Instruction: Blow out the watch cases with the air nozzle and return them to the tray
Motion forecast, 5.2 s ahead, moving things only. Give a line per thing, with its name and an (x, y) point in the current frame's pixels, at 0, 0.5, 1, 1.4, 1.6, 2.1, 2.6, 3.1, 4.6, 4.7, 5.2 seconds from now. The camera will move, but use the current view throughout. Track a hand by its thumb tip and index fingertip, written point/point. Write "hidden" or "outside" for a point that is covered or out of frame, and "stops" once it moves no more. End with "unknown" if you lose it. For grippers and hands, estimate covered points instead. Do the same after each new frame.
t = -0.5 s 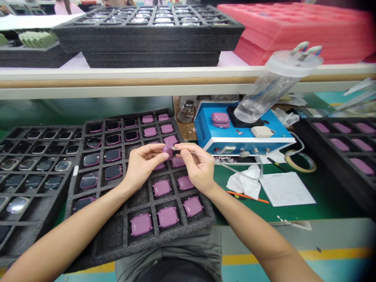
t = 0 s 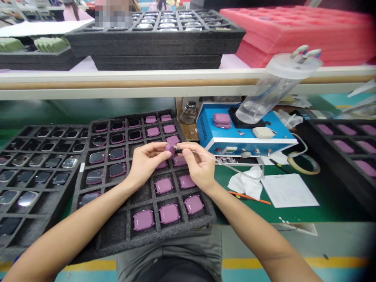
air nozzle with clear hose: (177, 146) (177, 153) (173, 154) (173, 154) (173, 154) (175, 151) stops
purple watch case: (170, 149) (146, 185) (142, 195) stops
purple watch case: (135, 135) (135, 135) (127, 143) (163, 156) (162, 160) (166, 154) (166, 154) (167, 153) stops
left hand: (173, 154)/(169, 146) (153, 187)/(158, 179) (136, 146)/(142, 141) (166, 157)/(165, 148) (171, 161)/(170, 153) (174, 159)/(171, 150) stops

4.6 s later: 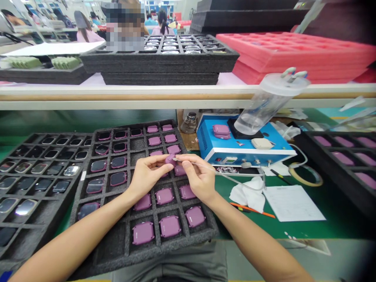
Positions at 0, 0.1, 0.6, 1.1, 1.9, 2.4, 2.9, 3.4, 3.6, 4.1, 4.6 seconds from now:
purple watch case: (170, 161) (171, 160) (171, 160) (171, 160) (170, 160) (171, 160) (171, 160) (169, 163) (165, 161) (141, 180) (141, 180)
left hand: (177, 167)/(173, 156) (177, 168)/(173, 156) (177, 167)/(172, 156) (177, 167)/(172, 157) (176, 166)/(172, 157) (176, 167)/(173, 156) (176, 167)/(173, 156) (177, 166)/(173, 157) (163, 165)/(167, 155) (136, 153)/(143, 147) (139, 135)/(141, 133)

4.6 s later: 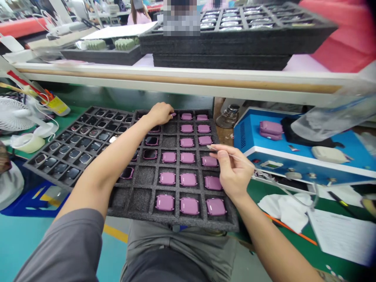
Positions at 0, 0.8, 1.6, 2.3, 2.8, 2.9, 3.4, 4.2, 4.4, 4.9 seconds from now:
air nozzle with clear hose: (211, 147) (212, 145) (212, 146) (211, 147) (214, 141) (215, 140) (215, 140) (214, 141) (216, 141) (212, 147)
purple watch case: (172, 115) (205, 145) (205, 146) (203, 147) (206, 142) (207, 141) (207, 142) (206, 142) (207, 142) (177, 140)
left hand: (172, 116)/(173, 115) (208, 152)/(206, 145) (206, 152)/(206, 145) (206, 153)/(206, 147) (210, 149)/(203, 141) (210, 148)/(202, 141) (212, 148)/(204, 140) (212, 148)/(205, 141) (211, 148)/(204, 142) (177, 136)/(184, 135)

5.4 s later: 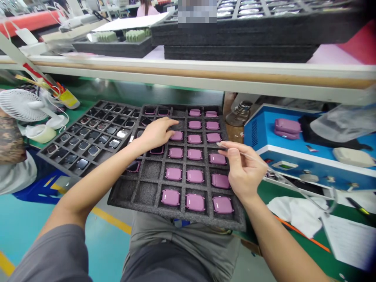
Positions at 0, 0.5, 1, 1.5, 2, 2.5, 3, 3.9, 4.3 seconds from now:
air nozzle with clear hose: (221, 145) (221, 143) (221, 141) (221, 141) (223, 140) (222, 140) (223, 138) stops
purple watch case: (156, 150) (169, 141) (210, 144) (208, 136) (210, 140) stops
left hand: (172, 132)/(177, 126) (171, 143)/(175, 140) (213, 146)/(209, 139) (212, 143)/(206, 133) (216, 149)/(213, 135) stops

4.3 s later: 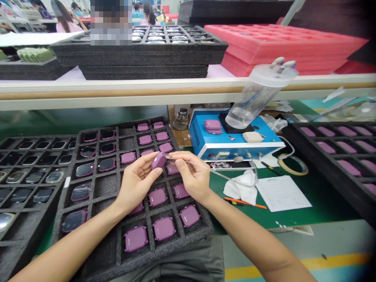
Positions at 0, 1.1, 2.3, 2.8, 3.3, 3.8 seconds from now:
purple watch case: (159, 161) (159, 161) (159, 162) (161, 161) (127, 143) (127, 147)
left hand: (166, 169)/(160, 153) (167, 170)/(161, 153) (167, 170)/(161, 153) (166, 169)/(161, 153) (125, 148)/(132, 139) (123, 152)/(126, 148)
right hand: (177, 161)/(172, 159) (177, 161)/(172, 160) (177, 161)/(171, 159) (177, 161)/(171, 159) (176, 166)/(171, 164) (173, 168)/(168, 165)

